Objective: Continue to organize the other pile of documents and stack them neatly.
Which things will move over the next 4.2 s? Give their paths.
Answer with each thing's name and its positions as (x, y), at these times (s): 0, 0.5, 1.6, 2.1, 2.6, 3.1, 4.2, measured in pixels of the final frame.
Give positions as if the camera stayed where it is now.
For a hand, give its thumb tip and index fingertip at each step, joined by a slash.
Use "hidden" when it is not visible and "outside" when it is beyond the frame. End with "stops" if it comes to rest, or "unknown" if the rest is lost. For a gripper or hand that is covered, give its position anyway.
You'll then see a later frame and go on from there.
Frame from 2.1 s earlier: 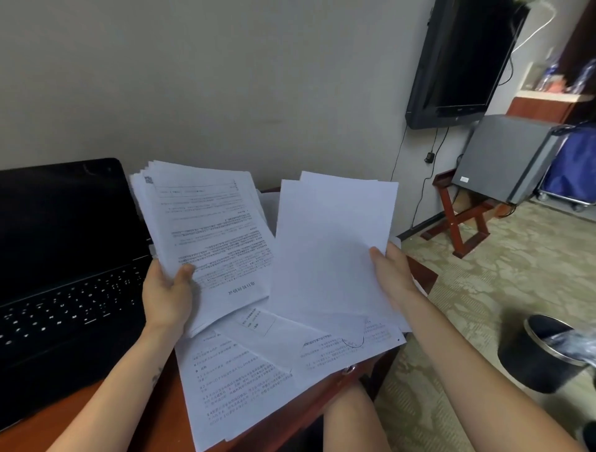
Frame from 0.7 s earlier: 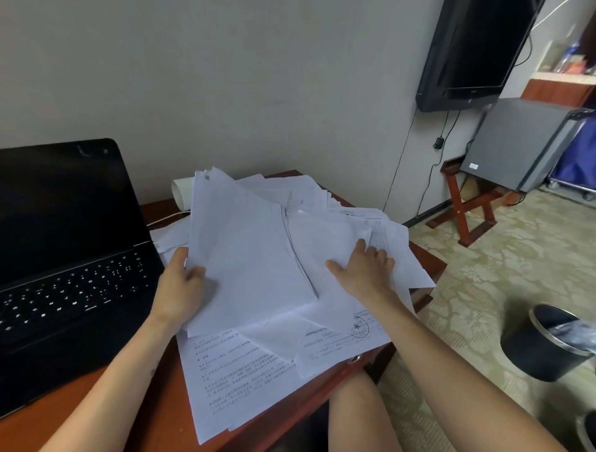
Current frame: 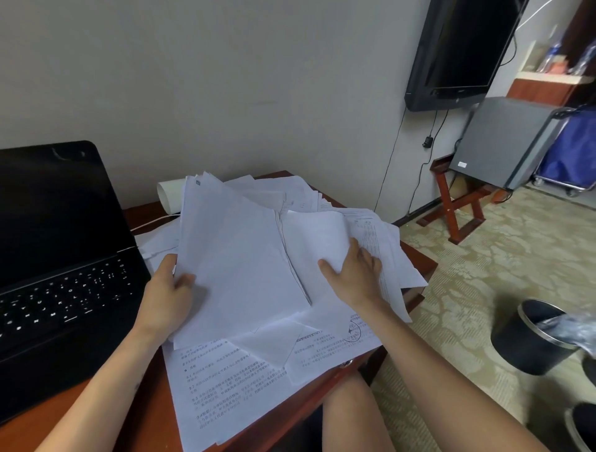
thick stack of white documents: (233, 261) (236, 261) (235, 255) (240, 260) (226, 263) (194, 284) (186, 283)
blank white sheet: (317, 261) (323, 258) (357, 232) (281, 270) (233, 267) (201, 286) (195, 284)
white sheets with printed table strip: hidden hidden hidden hidden (269, 203) (242, 210) (245, 207)
left hand: (186, 276)/(191, 260) (187, 274)/(191, 257) (194, 269)/(195, 255) (216, 270)/(220, 275) (183, 278)/(184, 260) (148, 294)/(147, 280) (141, 296)/(140, 285)
right hand: (324, 258)/(356, 237) (337, 258)/(373, 220) (396, 243)/(396, 228) (321, 258)/(316, 238) (300, 243)/(293, 234) (245, 220)/(277, 223) (272, 227)/(282, 209)

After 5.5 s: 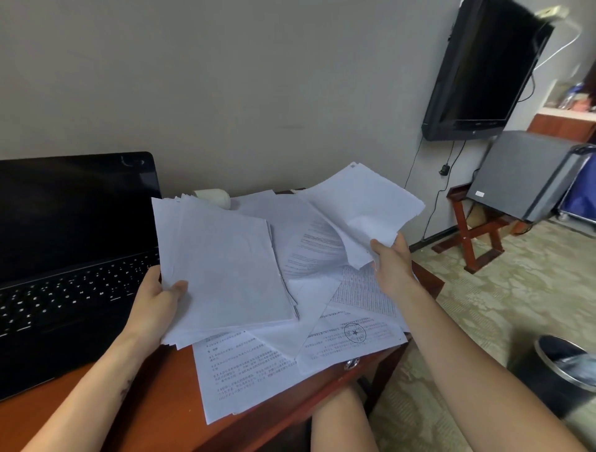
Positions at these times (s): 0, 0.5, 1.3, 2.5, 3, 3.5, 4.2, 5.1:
thick stack of white documents: (222, 270) (229, 275) (228, 275) (221, 270) (249, 288) (249, 287) (252, 288) (248, 288)
white sheets with printed table strip: (359, 210) (325, 258) (318, 259) (336, 255) (267, 278) (255, 275) (258, 276) (253, 283)
left hand: (182, 282)/(180, 267) (192, 284)/(189, 270) (193, 285)/(190, 270) (187, 281)/(184, 267) (206, 283)/(207, 280) (218, 290)/(211, 278) (218, 288)/(212, 285) (209, 295)/(211, 281)
right hand: (370, 245)/(377, 230) (351, 274)/(353, 267) (326, 308)/(346, 275) (367, 286)/(359, 288) (335, 312)/(318, 304) (318, 274)/(321, 264) (309, 271)/(297, 268) (300, 279)/(296, 266)

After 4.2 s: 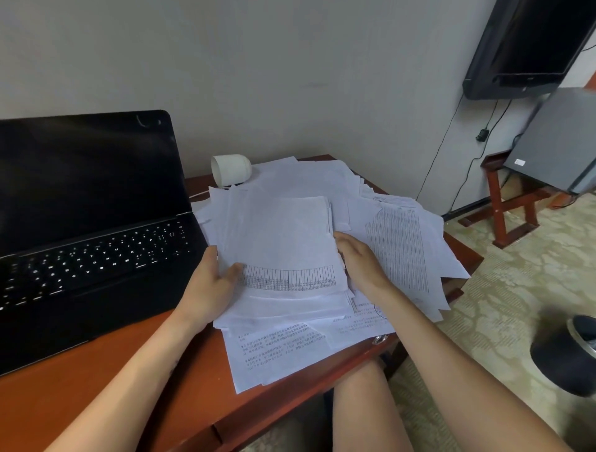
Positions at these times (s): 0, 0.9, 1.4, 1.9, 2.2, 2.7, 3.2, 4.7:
thick stack of white documents: (277, 259) (273, 259) (218, 265) (212, 266) (200, 265) (220, 279) (213, 290) (203, 265)
white sheets with printed table strip: (284, 247) (278, 254) (226, 261) (220, 262) (207, 261) (227, 274) hidden hidden
creased white sheet: hidden hidden (319, 216) (307, 212) (304, 207) (280, 243) (240, 274) (207, 268)
printed form sheet: (349, 330) (349, 330) (349, 330) (349, 330) (349, 330) (349, 330) (349, 330) (322, 258)
left hand: (242, 258)/(236, 254) (234, 265)/(235, 251) (170, 287)/(168, 267) (165, 287)/(162, 269) (156, 288)/(149, 271) (173, 294)/(174, 275) (172, 284)/(175, 279) (159, 289)/(151, 265)
right hand: (337, 243)/(324, 239) (327, 250)/(323, 237) (323, 233)/(322, 216) (313, 227)/(317, 222) (333, 235)/(325, 226) (296, 260)/(295, 251) (297, 314)/(275, 308) (327, 242)/(337, 230)

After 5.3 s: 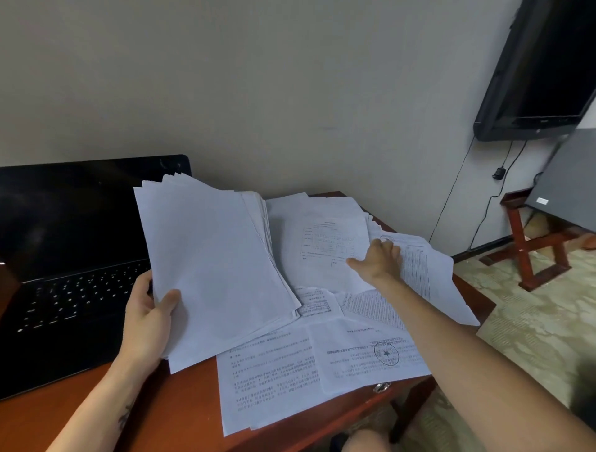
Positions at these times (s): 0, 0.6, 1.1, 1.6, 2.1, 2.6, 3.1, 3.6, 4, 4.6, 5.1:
thick stack of white documents: (212, 268) (212, 270) (213, 274) (216, 275) (218, 277) (244, 297) (259, 313) (235, 289) (233, 285) (233, 286) (235, 275)
creased white sheet: (216, 272) (215, 273) (216, 277) (219, 279) (221, 281) (239, 299) hidden hidden hidden hidden hidden
printed form sheet: (324, 250) (327, 244) (362, 270) (354, 273) (382, 253) (324, 278) (270, 311) (246, 287) (241, 282) (241, 282) (244, 273)
bunch of white sheets: hidden hidden hidden hidden hidden hidden (332, 279) (332, 279) (327, 273) (330, 271) (360, 261)
left hand: (175, 289)/(168, 267) (174, 291)/(166, 269) (176, 295)/(168, 273) (178, 296)/(170, 273) (183, 297)/(177, 274) (207, 308)/(207, 290) (221, 305)/(217, 295) (198, 305)/(190, 279) (196, 301)/(188, 277) (198, 301)/(190, 276) (200, 295)/(191, 268)
right hand: (346, 259)/(373, 249) (354, 257)/(367, 239) (384, 274)/(389, 272) (375, 292)/(374, 274) (403, 279)/(403, 262) (361, 308)/(356, 285) (311, 305)/(312, 288) (354, 278)/(358, 264) (333, 275)/(357, 247) (339, 272)/(358, 251) (408, 258)/(405, 266)

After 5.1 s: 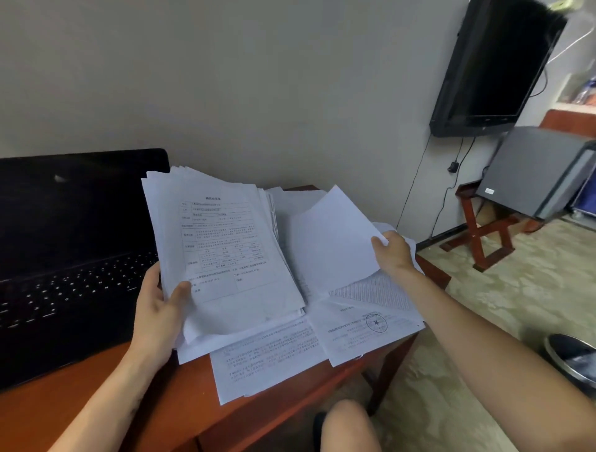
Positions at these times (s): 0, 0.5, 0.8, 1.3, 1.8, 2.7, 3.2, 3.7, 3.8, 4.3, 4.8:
thick stack of white documents: (220, 261) (256, 254) (259, 264) (259, 269) (260, 274) (256, 282) (267, 283) (257, 274) (255, 268) (214, 271) (193, 274)
printed form sheet: (228, 259) (264, 253) (267, 263) (267, 269) (267, 274) (231, 268) hidden hidden hidden hidden hidden
bunch of white sheets: (335, 240) (367, 263) (364, 265) (377, 263) (358, 248) (279, 259) (264, 279) (260, 274) (259, 269) (218, 277) (194, 284)
document with round stamp: (356, 326) (356, 326) (356, 326) (356, 326) (356, 326) (356, 326) (356, 326) (356, 326) (359, 309) (368, 296) (390, 272)
left hand: (188, 281)/(177, 257) (225, 272)/(218, 250) (227, 281)/(220, 258) (226, 283)/(220, 262) (229, 287)/(223, 267) (231, 283)/(227, 268) (236, 284)/(225, 271) (222, 286)/(215, 263) (218, 284)/(211, 260) (177, 292)/(164, 267) (156, 299)/(139, 272)
right hand: (376, 240)/(375, 248) (372, 285)/(403, 289) (371, 290)/(410, 275) (424, 283)/(419, 275) (398, 274)/(395, 265) (340, 274)/(336, 258) (315, 280)/(316, 272) (354, 282)/(374, 275) (353, 292)/(387, 285) (394, 273)/(387, 275) (428, 256)/(414, 252)

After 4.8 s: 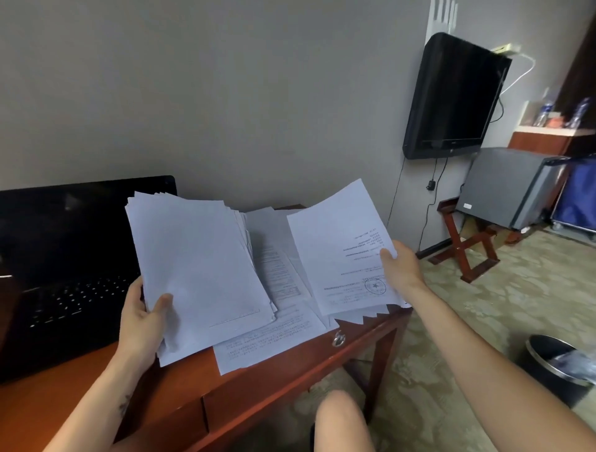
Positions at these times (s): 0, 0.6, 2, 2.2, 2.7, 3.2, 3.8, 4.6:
thick stack of white documents: (197, 272) (133, 285) (125, 299) (126, 299) (126, 299) (125, 299) (109, 318) (146, 368)
bunch of white sheets: (201, 270) (137, 283) (129, 296) (131, 296) (131, 296) (129, 296) (113, 315) (133, 379)
document with round stamp: (343, 253) (261, 276) (256, 309) (255, 317) (255, 317) (260, 317) (254, 330) (161, 382)
printed text pages: (275, 326) (275, 326) (220, 356) (218, 359) (218, 359) (231, 341) (245, 317) (169, 353)
left hand: (168, 292)/(155, 271) (104, 310)/(82, 289) (94, 328)/(73, 306) (92, 330)/(72, 308) (92, 329)/(71, 308) (89, 330)/(68, 310) (70, 352)/(48, 332) (107, 379)/(103, 360)
right hand: (388, 252)/(378, 250) (284, 271)/(295, 267) (282, 298)/(301, 283) (288, 296)/(303, 272) (207, 372)/(235, 330) (244, 339)/(245, 325) (291, 310)/(287, 293) (193, 347)/(188, 324)

